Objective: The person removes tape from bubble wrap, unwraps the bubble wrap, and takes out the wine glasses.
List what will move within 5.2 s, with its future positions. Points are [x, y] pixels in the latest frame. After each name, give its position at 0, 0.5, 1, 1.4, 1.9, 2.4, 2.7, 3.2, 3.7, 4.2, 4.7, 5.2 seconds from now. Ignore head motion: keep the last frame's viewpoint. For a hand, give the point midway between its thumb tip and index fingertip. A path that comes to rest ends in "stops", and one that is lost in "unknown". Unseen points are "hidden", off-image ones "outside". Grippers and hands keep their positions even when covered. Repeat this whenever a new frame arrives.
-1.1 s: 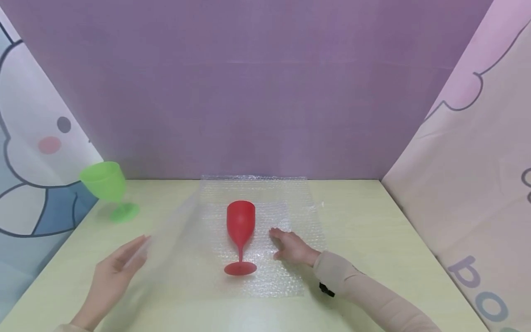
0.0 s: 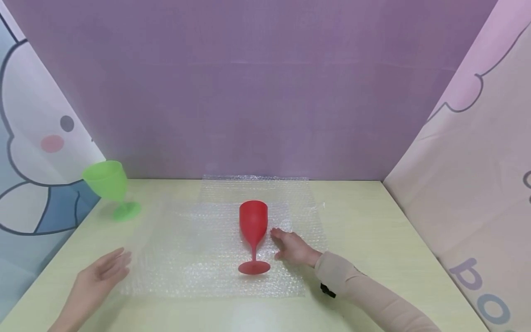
red plastic wine glass: [254, 230] [254, 230] [254, 230] [254, 230] [254, 230] [254, 230] [254, 230] [254, 229] [257, 229] [254, 228] [249, 228] [236, 226]
left hand: [123, 259] [124, 261] [123, 267] [126, 270] [130, 255] [192, 219] [229, 216] [248, 214] [255, 215] [254, 214] [251, 213] [237, 210]

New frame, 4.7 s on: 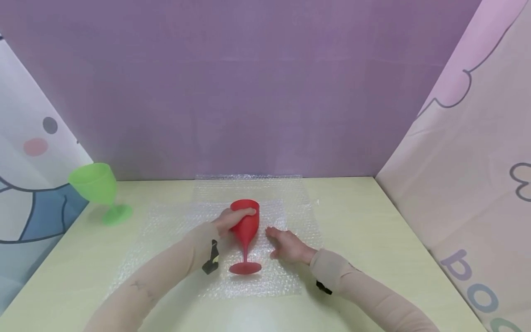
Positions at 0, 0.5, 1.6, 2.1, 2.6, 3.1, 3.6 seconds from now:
red plastic wine glass: [245, 230] [232, 228] [160, 206] [100, 200] [75, 210] [78, 215] [78, 218]
left hand: [245, 213] [232, 210] [149, 185] [90, 188] [65, 202] [68, 207] [67, 211]

